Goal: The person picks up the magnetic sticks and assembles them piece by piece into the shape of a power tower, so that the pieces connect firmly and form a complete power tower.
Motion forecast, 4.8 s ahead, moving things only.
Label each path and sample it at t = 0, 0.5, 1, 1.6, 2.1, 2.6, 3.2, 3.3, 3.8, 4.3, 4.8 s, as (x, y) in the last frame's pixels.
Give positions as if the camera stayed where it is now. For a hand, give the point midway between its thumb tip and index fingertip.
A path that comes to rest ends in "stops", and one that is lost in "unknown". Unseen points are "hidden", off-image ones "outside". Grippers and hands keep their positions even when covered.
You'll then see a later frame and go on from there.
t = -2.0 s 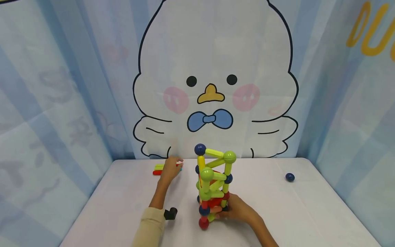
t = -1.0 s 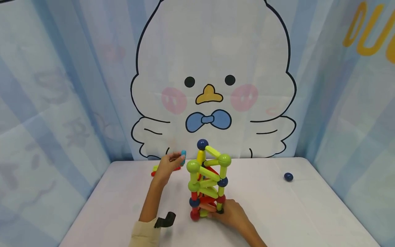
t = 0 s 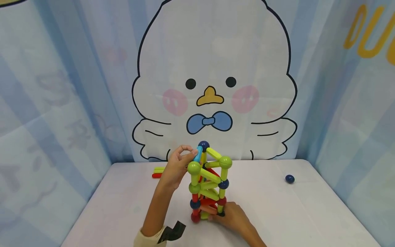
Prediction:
red magnetic stick: (157, 176) (157, 176) (157, 176) (157, 176) (157, 176) (160, 176) (169, 167) (173, 157) (184, 153) (200, 164) (207, 168)
left hand: (196, 151) (196, 154) (197, 154) (185, 155) (163, 177) (161, 176) (173, 166) (176, 157) (187, 153) (202, 165) (210, 169)

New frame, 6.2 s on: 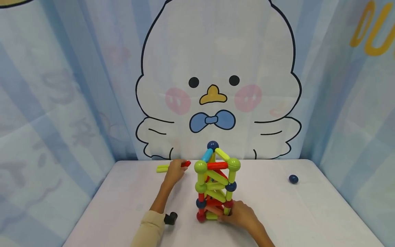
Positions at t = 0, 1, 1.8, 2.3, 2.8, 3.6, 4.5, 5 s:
short red magnetic stick: (185, 164) (214, 133) stops
lime green magnetic stick: (162, 170) (162, 170) (162, 170) (162, 170) (164, 171) (185, 151) (196, 149) (193, 147)
left hand: (189, 163) (215, 134) (173, 157) (164, 171) (165, 171) (185, 150) (198, 147) (175, 144)
right hand: (222, 212) (220, 213) (219, 214) (218, 213) (216, 208) (216, 209) (215, 210) (215, 206)

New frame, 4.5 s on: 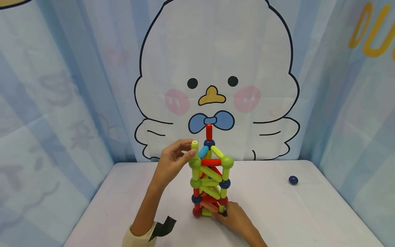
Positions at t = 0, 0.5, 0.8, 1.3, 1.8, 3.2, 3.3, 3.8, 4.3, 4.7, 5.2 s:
magnetic stick and ball tower: (210, 183) (211, 182) (210, 182) (208, 181) (200, 184) (201, 179) stops
lime green magnetic stick: (194, 150) (185, 134) stops
lime green magnetic stick: (163, 168) (163, 168) (163, 168) (165, 175) (157, 151) (199, 152) stops
dark blue magnetic ball: (293, 180) (293, 180) (293, 180) (293, 180) (293, 180) (293, 180) (293, 180) (293, 180) (291, 180) (258, 152) (225, 120)
left hand: (197, 148) (174, 145) (166, 162) (166, 175) (161, 151) (203, 156) (203, 155) (194, 157) (188, 161) (198, 162) (201, 164)
right hand: (214, 211) (214, 208) (214, 208) (212, 210) (200, 222) (200, 215) (202, 215) (266, 171) (287, 178) (257, 150) (227, 119)

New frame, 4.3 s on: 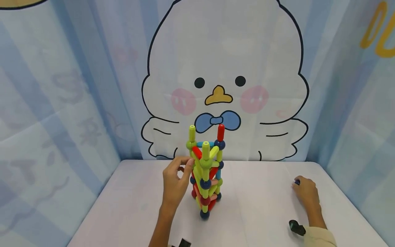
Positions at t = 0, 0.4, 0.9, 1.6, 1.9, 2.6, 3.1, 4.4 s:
short red magnetic stick: (221, 132) (221, 132) (221, 132) (221, 132) (219, 133) (214, 132) (211, 134) (214, 138)
dark blue magnetic ball: (297, 182) (265, 153) (232, 120) (223, 120) (223, 120) (213, 120) (205, 125) (206, 131)
left hand: (195, 160) (204, 161) (208, 163) (200, 159) (187, 138) (197, 135) (198, 135) (198, 138)
right hand: (294, 180) (264, 151) (234, 119) (225, 127) (223, 135) (218, 136) (216, 139) (206, 149)

